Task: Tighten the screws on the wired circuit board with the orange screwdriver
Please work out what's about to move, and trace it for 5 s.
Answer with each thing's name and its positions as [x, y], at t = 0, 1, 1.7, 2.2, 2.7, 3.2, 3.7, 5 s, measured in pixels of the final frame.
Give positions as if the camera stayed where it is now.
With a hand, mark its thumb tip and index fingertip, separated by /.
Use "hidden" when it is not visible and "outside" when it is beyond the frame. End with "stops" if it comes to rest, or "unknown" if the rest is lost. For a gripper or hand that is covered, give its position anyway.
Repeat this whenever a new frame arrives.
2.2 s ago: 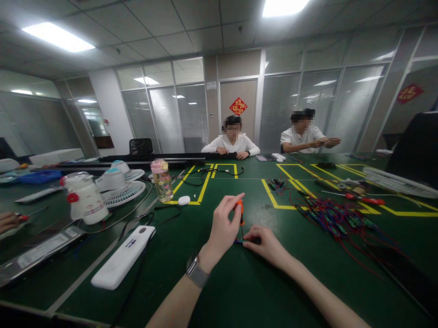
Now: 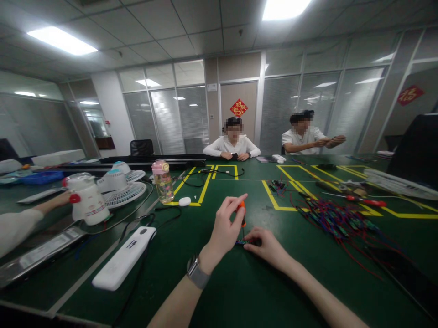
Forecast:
right hand: [246, 246]/[243, 243] [246, 245]/[244, 243] [246, 246]/[243, 241] [245, 245]/[243, 243] [247, 246]/[243, 243] [252, 248]/[250, 243] [253, 253]/[252, 248] [249, 249]/[246, 246]

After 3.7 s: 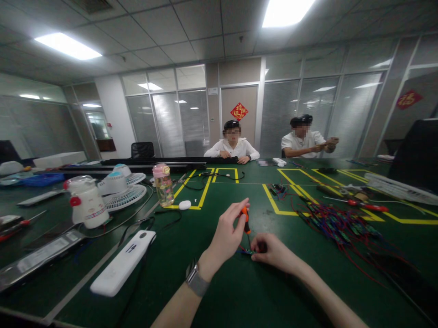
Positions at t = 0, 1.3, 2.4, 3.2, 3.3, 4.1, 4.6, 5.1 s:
left hand: [245, 215]/[251, 200] [242, 211]/[249, 198] [249, 213]/[252, 209] [248, 214]/[252, 203] [245, 212]/[252, 200] [246, 213]/[252, 203] [247, 213]/[251, 205] [244, 211]/[252, 200]

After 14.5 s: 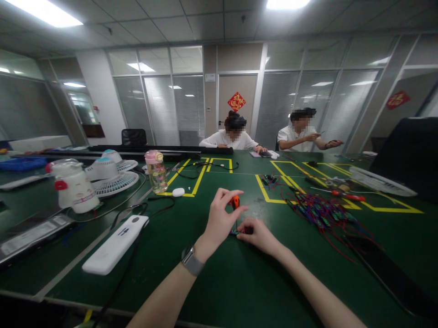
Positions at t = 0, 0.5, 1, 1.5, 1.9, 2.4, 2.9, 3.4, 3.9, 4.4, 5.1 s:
left hand: [244, 205]/[244, 193] [235, 197]/[240, 187] [236, 199]/[244, 187] [241, 203]/[246, 189] [235, 199]/[241, 187] [238, 200]/[239, 192] [238, 199]/[237, 194] [238, 199]/[240, 199] [237, 199]/[242, 186] [232, 196]/[236, 184] [235, 199]/[242, 187]

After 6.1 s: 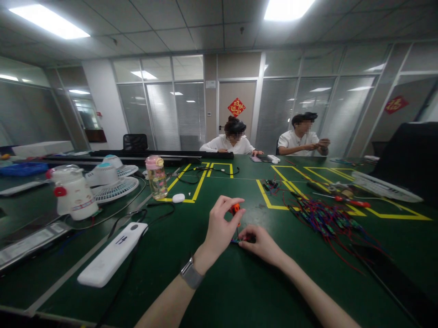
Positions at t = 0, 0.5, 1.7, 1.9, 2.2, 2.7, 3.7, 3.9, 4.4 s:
left hand: [241, 209]/[244, 201] [239, 208]/[244, 193] [242, 210]/[245, 197] [239, 208]/[243, 192] [239, 208]/[245, 193] [242, 209]/[245, 197] [241, 210]/[244, 196] [239, 209]/[244, 193] [240, 210]/[244, 196]

